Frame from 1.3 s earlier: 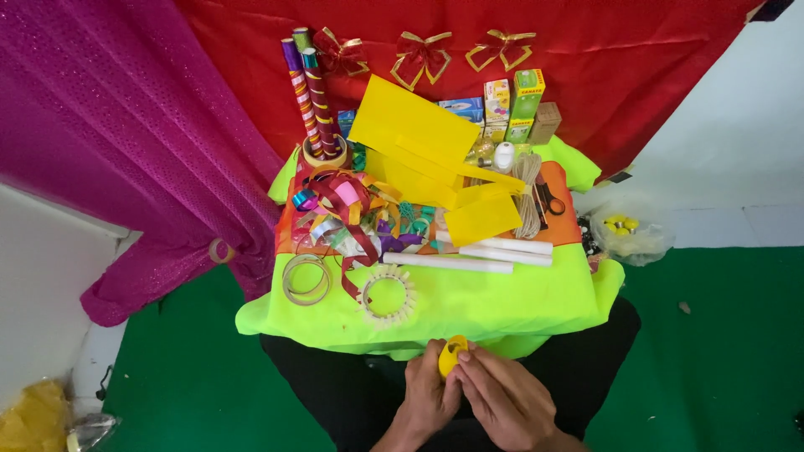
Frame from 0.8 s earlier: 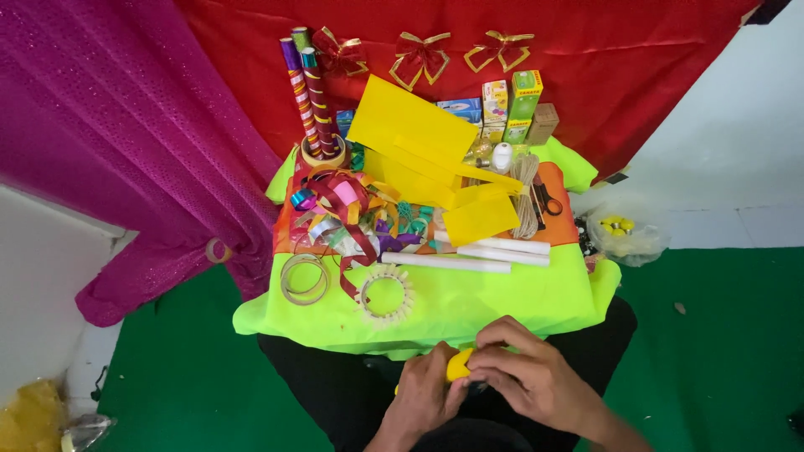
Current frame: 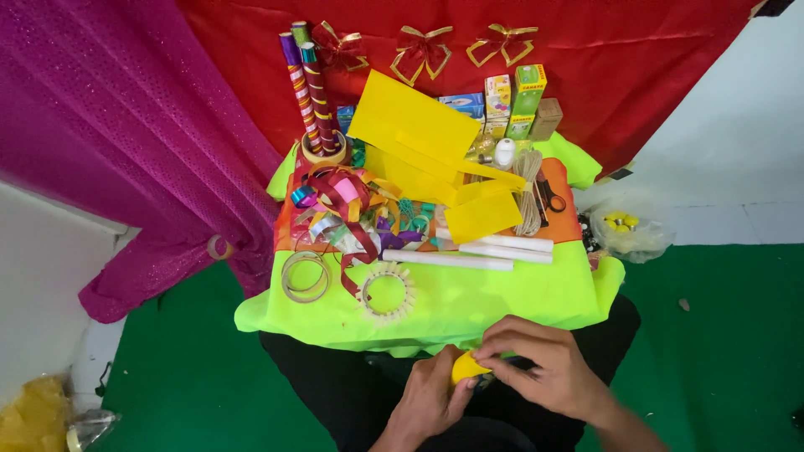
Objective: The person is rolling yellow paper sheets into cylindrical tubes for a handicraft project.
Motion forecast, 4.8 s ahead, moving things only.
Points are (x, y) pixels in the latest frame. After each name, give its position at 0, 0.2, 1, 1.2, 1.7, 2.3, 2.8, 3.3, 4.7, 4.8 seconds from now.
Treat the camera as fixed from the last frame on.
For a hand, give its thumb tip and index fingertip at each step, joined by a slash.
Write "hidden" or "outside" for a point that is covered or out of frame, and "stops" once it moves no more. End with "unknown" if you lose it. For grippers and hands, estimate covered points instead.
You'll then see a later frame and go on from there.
yellow paper tube: (450, 375) (450, 375) (451, 374) (451, 372) (442, 372) (437, 361) (439, 367) (443, 370) stops
left hand: (473, 378)/(466, 362) (472, 376)/(467, 362) (471, 378)/(466, 367) (472, 373)/(466, 364) (473, 372)/(464, 356) (465, 363)/(453, 347) (468, 364)/(455, 343) (472, 371)/(460, 349) (472, 363)/(465, 350) (473, 364)/(466, 358)

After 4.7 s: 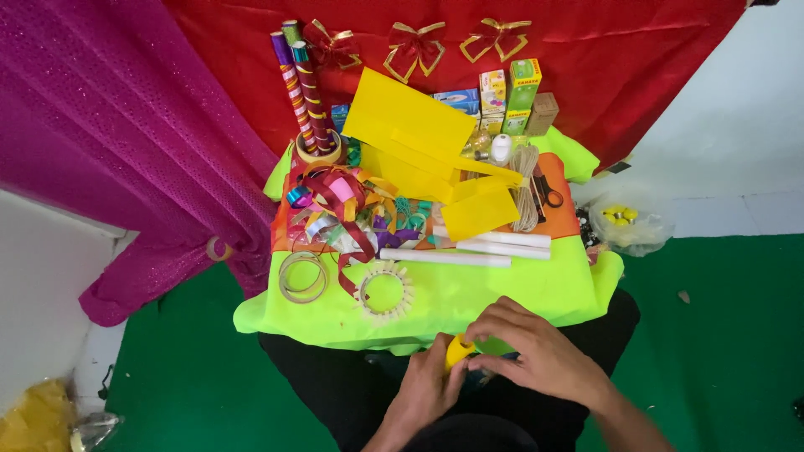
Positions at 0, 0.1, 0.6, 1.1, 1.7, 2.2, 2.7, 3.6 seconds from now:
yellow paper tube: (443, 365) (443, 367) (438, 381) (446, 352) (447, 340) (464, 326) (471, 320) (455, 320)
tape roll fringed with cut tape pieces: (383, 291) (383, 291) (383, 291) (383, 291) (383, 291) (383, 291) (368, 293) (358, 288)
left hand: (469, 360)/(463, 347) (470, 361)/(464, 356) (471, 351)/(478, 354) (460, 355)/(462, 361) (405, 319)/(412, 313) (368, 284)/(352, 277) (350, 289)/(339, 287) (430, 312)/(436, 305)
right hand: (468, 369)/(466, 345) (470, 362)/(468, 349) (472, 350)/(468, 313) (486, 326)/(477, 310) (487, 340)/(475, 322) (500, 332)/(494, 313) (505, 329)/(499, 309) (481, 326)/(466, 306)

